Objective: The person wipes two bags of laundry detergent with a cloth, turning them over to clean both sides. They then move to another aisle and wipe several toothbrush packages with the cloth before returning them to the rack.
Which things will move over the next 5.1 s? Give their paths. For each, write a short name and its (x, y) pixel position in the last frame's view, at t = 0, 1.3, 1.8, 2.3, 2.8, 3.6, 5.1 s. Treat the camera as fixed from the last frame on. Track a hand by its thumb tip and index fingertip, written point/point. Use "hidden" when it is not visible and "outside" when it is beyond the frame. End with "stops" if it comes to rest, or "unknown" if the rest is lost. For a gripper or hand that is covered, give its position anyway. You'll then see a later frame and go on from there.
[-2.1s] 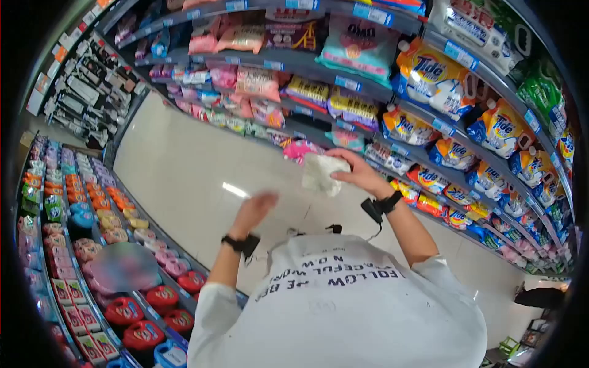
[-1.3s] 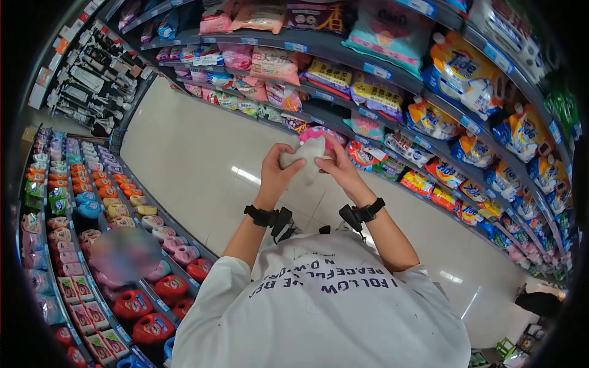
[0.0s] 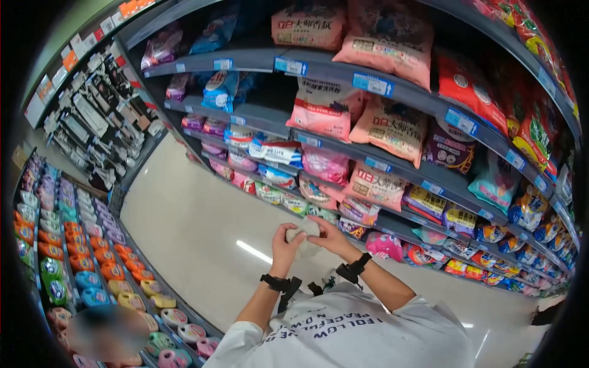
off-white cleaning cloth: (304, 234) (379, 186) (349, 115) (342, 119) (333, 140) (423, 258) hidden
white and pink detergent bag: (322, 109) (322, 109) (323, 118) (309, 118) (303, 124) (350, 205) (332, 197)
left hand: (302, 235)/(295, 227) (295, 115)/(297, 114) (298, 87)/(296, 85) (296, 102)/(300, 101) (281, 118)/(286, 112) (320, 176)/(340, 187) (290, 195)/(311, 194)
right hand: (309, 236)/(308, 216) (383, 184)/(384, 179) (356, 106)/(365, 99) (341, 119)/(348, 113) (330, 143)/(332, 133) (414, 260)/(429, 253) (361, 240)/(360, 231)

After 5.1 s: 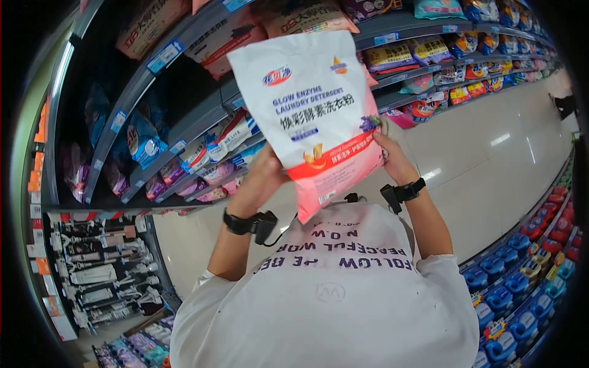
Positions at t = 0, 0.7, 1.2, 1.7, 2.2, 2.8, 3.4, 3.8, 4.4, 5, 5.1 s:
off-white cleaning cloth: hidden (283, 114) (346, 120) (377, 128) (394, 98) (358, 120) (305, 149) (269, 143) (266, 137) (263, 131) (276, 124)
white and pink detergent bag: (311, 120) (306, 119) (300, 121) (300, 113) (316, 116) (312, 130) (297, 147) (242, 139) (217, 158) (214, 153) (217, 151)
left hand: (271, 153)/(290, 134) (296, 155)/(295, 141) (276, 158)/(280, 145) (261, 150)/(275, 141) (289, 165)/(289, 145) (292, 169)/(292, 151) (281, 179)/(281, 164) (230, 173)/(233, 159) (204, 190)/(210, 176) (184, 158)/(204, 153) (184, 158)/(206, 153)
right hand: (374, 132)/(365, 125) (299, 119)/(276, 99) (353, 143)/(330, 119) (379, 141)/(369, 117) (387, 98)/(379, 89) (365, 131)/(358, 100) (321, 160)/(291, 137) (286, 150)/(264, 132) (251, 127)/(256, 121) (244, 129)/(250, 120) (258, 125)/(266, 115)

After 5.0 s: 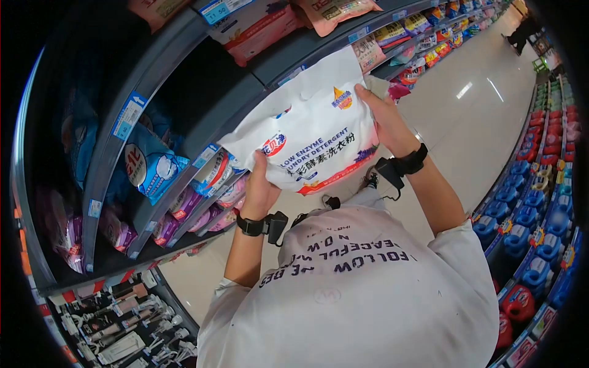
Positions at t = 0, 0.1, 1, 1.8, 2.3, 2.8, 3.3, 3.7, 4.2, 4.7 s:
off-white cleaning cloth: (379, 88) (388, 82) (339, 133) (360, 131) (335, 105) (347, 138) (370, 118) (326, 136) (314, 150) (291, 197)
white and pink detergent bag: (308, 129) (314, 124) (275, 138) (277, 151) (279, 143) (282, 152) (285, 123) (281, 128) (269, 134) (274, 133)
left hand: (257, 148)/(279, 138) (265, 144)/(289, 134) (223, 152)/(255, 131) (279, 191)/(276, 174) (274, 184)/(275, 171) (268, 186)/(267, 169) (252, 170)/(269, 153) (271, 154)/(277, 142) (253, 159)/(267, 147) (244, 160)/(261, 145)
right hand: (358, 88)/(350, 82) (371, 83)/(365, 76) (338, 130)/(328, 124) (352, 134)/(347, 125) (321, 112)/(313, 112) (346, 152)/(338, 146) (363, 125)/(353, 105) (326, 154)/(310, 128) (322, 168)/(301, 142) (308, 198)/(284, 181)

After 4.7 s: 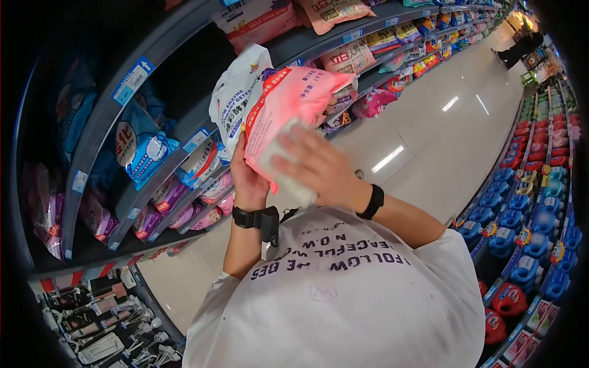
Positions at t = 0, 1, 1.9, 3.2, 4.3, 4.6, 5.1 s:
off-white cleaning cloth: (287, 166) (282, 159) (296, 118) (335, 131) (312, 63) (277, 94) (272, 149)
white and pink detergent bag: (271, 110) (259, 102) (263, 113) (260, 115) (267, 115) (264, 120) (256, 115)
left hand: (240, 134)/(257, 122) (246, 142)/(250, 129) (252, 146)/(256, 136) (215, 150)/(238, 142) (253, 150)/(255, 142) (253, 145)/(256, 138) (235, 144)/(238, 136)
right hand: (302, 170)/(282, 146) (292, 174)/(266, 148) (300, 133)/(282, 107) (349, 138)/(322, 115) (323, 76)/(313, 46) (275, 104)/(265, 78) (292, 163)/(260, 151)

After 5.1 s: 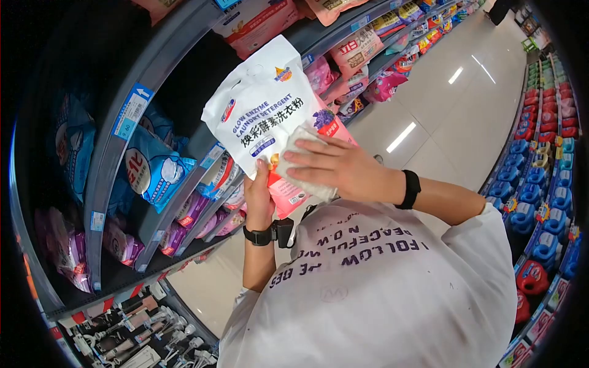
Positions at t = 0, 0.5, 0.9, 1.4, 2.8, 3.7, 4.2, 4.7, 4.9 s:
off-white cleaning cloth: (304, 164) (329, 155) (325, 69) (341, 105) (392, 102) (393, 42) (305, 113) (267, 68) (247, 67)
white and pink detergent bag: (276, 124) (266, 128) (286, 121) (269, 123) (339, 137) (316, 127) (274, 117) (267, 121) (246, 113)
left hand: (259, 159)/(259, 148) (240, 154)/(254, 144) (266, 159)/(265, 147) (262, 163)/(261, 150) (295, 176)/(305, 162) (307, 184)/(289, 158) (272, 148)/(255, 140) (270, 146)/(257, 145) (252, 147)/(239, 143)
right hand: (326, 176)/(292, 169) (342, 171)/(318, 157) (324, 83)/(319, 80) (333, 110)/(325, 114) (384, 101)/(359, 100) (390, 57)/(388, 34) (334, 121)/(298, 104) (284, 70)/(256, 62) (266, 66)/(234, 64)

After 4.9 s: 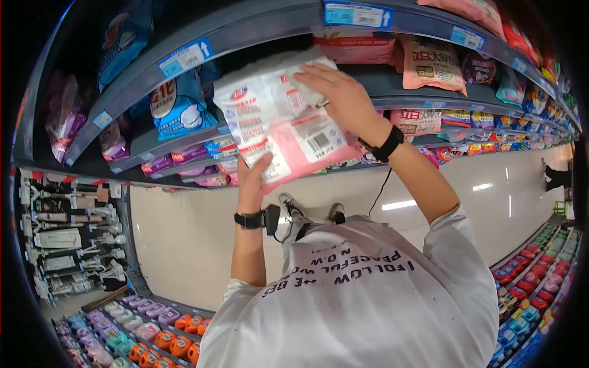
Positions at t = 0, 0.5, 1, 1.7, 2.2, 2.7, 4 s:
off-white cleaning cloth: (311, 85) (299, 87) (332, 138) (322, 148) (320, 164) (351, 150) (405, 139)
white and pink detergent bag: (283, 120) (277, 118) (283, 120) (306, 122) (309, 120) (309, 131) (333, 146)
left hand: (269, 154)/(261, 140) (265, 133)/(262, 127) (264, 135)/(263, 129) (289, 142)/(285, 130) (279, 131)/(294, 124) (277, 130)/(294, 121) (299, 194)/(299, 172)
right hand: (328, 95)/(302, 75) (303, 91)/(291, 80) (346, 150)/(327, 127) (331, 166)/(318, 135) (327, 178)/(313, 162) (358, 157)/(357, 135) (402, 111)/(395, 110)

